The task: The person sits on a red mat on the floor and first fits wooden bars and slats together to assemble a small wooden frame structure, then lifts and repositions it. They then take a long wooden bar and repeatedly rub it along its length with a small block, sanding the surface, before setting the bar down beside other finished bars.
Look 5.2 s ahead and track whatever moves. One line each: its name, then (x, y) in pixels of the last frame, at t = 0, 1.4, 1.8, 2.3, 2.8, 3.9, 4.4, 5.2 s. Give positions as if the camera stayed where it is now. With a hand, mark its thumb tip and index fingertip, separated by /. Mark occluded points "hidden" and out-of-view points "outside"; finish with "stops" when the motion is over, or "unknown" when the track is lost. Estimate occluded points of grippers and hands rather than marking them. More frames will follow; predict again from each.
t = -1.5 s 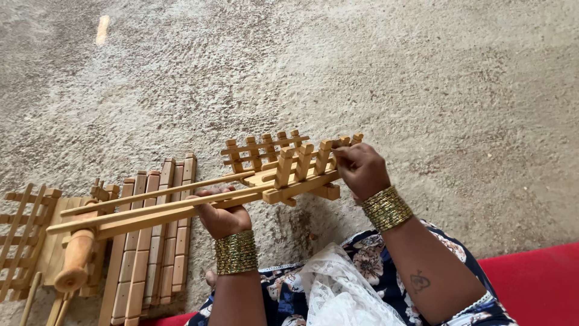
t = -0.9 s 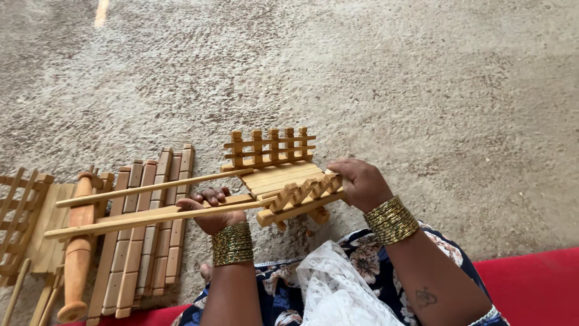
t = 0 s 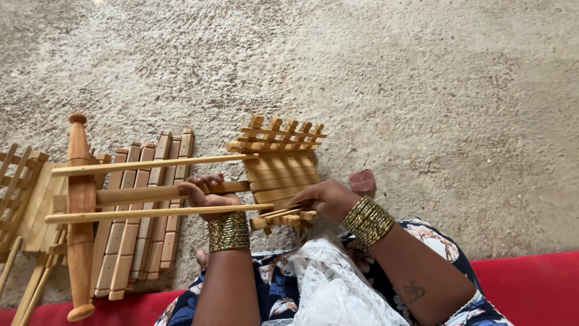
wooden toy bullock cart: (251, 185) (252, 174) (250, 176) (245, 179) (235, 193) (239, 178) stops
small folded sandpaper piece: (297, 205) (310, 198) (291, 199) (300, 196) hidden (289, 194) (266, 200) (310, 161)
left hand: (175, 186)/(197, 185) (169, 203)/(192, 159) (174, 197)/(190, 167) (151, 193)/(169, 180) (159, 208)/(176, 204) (170, 180)/(192, 182) (170, 181)/(191, 182) (177, 180)/(196, 178)
right hand: (316, 208)/(294, 204) (315, 202)/(300, 202) (309, 204)/(290, 201) (310, 201)/(295, 201) (327, 193)/(327, 198) (293, 197)/(280, 192) (273, 197)/(260, 192) (314, 171)/(311, 162)

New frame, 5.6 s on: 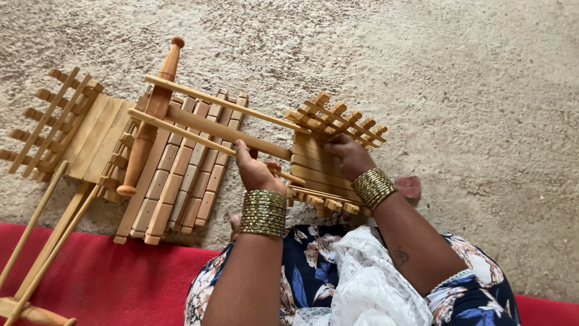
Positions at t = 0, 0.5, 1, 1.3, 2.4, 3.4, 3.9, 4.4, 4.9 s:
small folded sandpaper piece: (329, 143) (309, 149) (320, 153) (311, 160) (312, 184) (336, 185) (376, 181) (343, 198) (337, 201)
right hand: (337, 154)/(327, 146) (322, 159)/(305, 154) (323, 159)/(317, 156) (319, 170)/(315, 163) (314, 189)/(306, 184) (344, 190)/(341, 186) (380, 176)/(379, 159) (360, 206)/(333, 196) (346, 208)/(330, 197)

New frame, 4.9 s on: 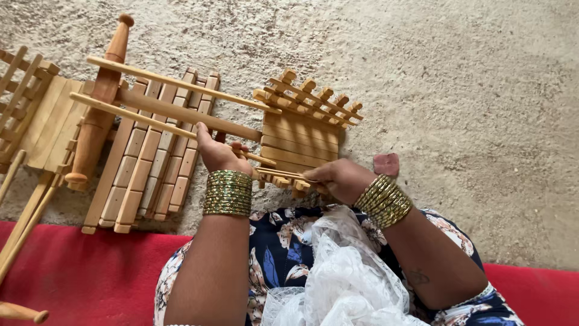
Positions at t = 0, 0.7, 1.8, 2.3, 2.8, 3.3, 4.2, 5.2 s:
small folded sandpaper piece: (312, 181) (337, 181) (320, 180) (304, 167) (297, 169) (305, 170) (348, 170) (335, 184)
left hand: (195, 124)/(212, 127) (196, 123)/(213, 125) (191, 125)/(210, 125) (194, 130)/(215, 130) (206, 123)/(218, 128) (208, 124)/(216, 128) (211, 123)/(220, 125) (214, 124)/(222, 125)
right hand: (321, 188)/(306, 178) (352, 178)/(334, 180) (322, 184)/(304, 179) (315, 171)/(293, 164) (314, 173)/(292, 165) (315, 172)/(296, 173) (355, 175)/(339, 171) (340, 199)/(331, 188)

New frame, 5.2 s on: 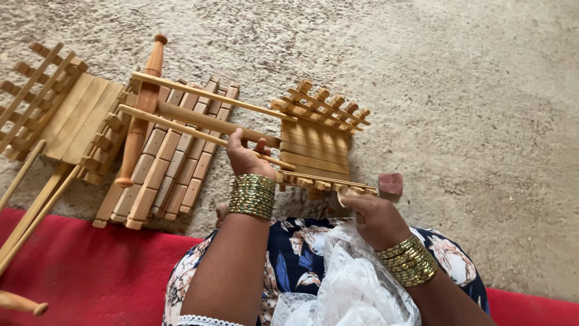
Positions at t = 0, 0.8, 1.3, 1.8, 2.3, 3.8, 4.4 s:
small folded sandpaper piece: (345, 197) (361, 178) (344, 185) (310, 179) (319, 180) (321, 175) (328, 176)
right hand: (349, 212)/(340, 200) (370, 187)/(358, 182) (350, 185)/(338, 183) (334, 185)/(315, 181) (329, 184)/(317, 182) (330, 180)/(318, 177) (336, 181)/(321, 178)

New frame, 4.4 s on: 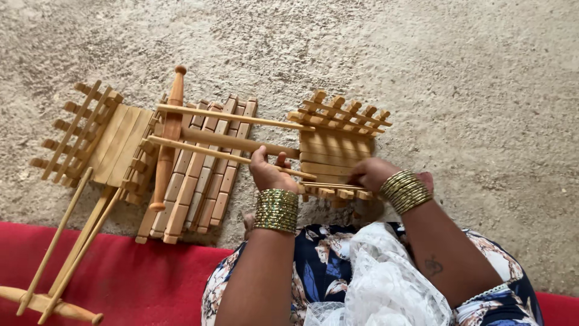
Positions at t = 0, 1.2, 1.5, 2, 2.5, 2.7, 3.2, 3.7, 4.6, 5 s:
small folded sandpaper piece: (351, 180) (329, 177) (312, 180) (311, 182) (327, 180) (349, 182) (344, 182) (349, 184) (362, 184) (371, 175)
left hand: (260, 147)/(264, 147) (264, 146)/(263, 147) (263, 147)/(263, 149) (261, 146)/(263, 146) (260, 146)/(263, 146) (259, 145)/(262, 146) (258, 146)/(261, 148) (254, 147)/(257, 148) (248, 149)/(252, 151) (248, 149)/(253, 150)
right hand: (360, 185)/(344, 183) (354, 185)/(335, 181) (338, 190)/(318, 185) (331, 191)/(315, 188) (341, 188)/(326, 186) (364, 191)/(352, 189) (363, 190)/(349, 188) (367, 196)/(354, 198) (380, 197)/(367, 194) (389, 186)/(382, 179)

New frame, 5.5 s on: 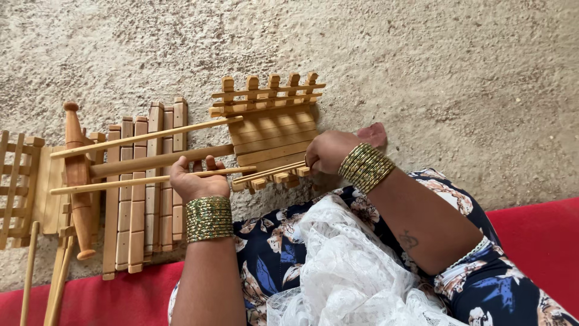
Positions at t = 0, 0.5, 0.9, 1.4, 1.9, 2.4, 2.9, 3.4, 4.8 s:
wooden toy bullock cart: (234, 149) (236, 149) (239, 147) (245, 142) (250, 141) (253, 139) (253, 136) (258, 136) (247, 135)
small folded sandpaper piece: (310, 165) (312, 150) (320, 142) (344, 95) (321, 121) (287, 147) (298, 117) (347, 87) (339, 93)
left hand: (181, 158)/(188, 158) (182, 157)/(189, 160) (192, 154)/(194, 157) (200, 143)/(204, 144) (202, 146)/(217, 147) (240, 148)/(225, 156) (241, 144)/(228, 150) (251, 144)/(239, 145) (235, 144)/(214, 147)
right hand: (317, 168)/(311, 168) (320, 161)/(313, 155) (327, 151)/(322, 149) (341, 93)/(346, 97) (324, 128)/(321, 119) (295, 136)/(289, 142) (298, 128)/(296, 131) (360, 99)/(347, 88) (339, 102)/(336, 100)

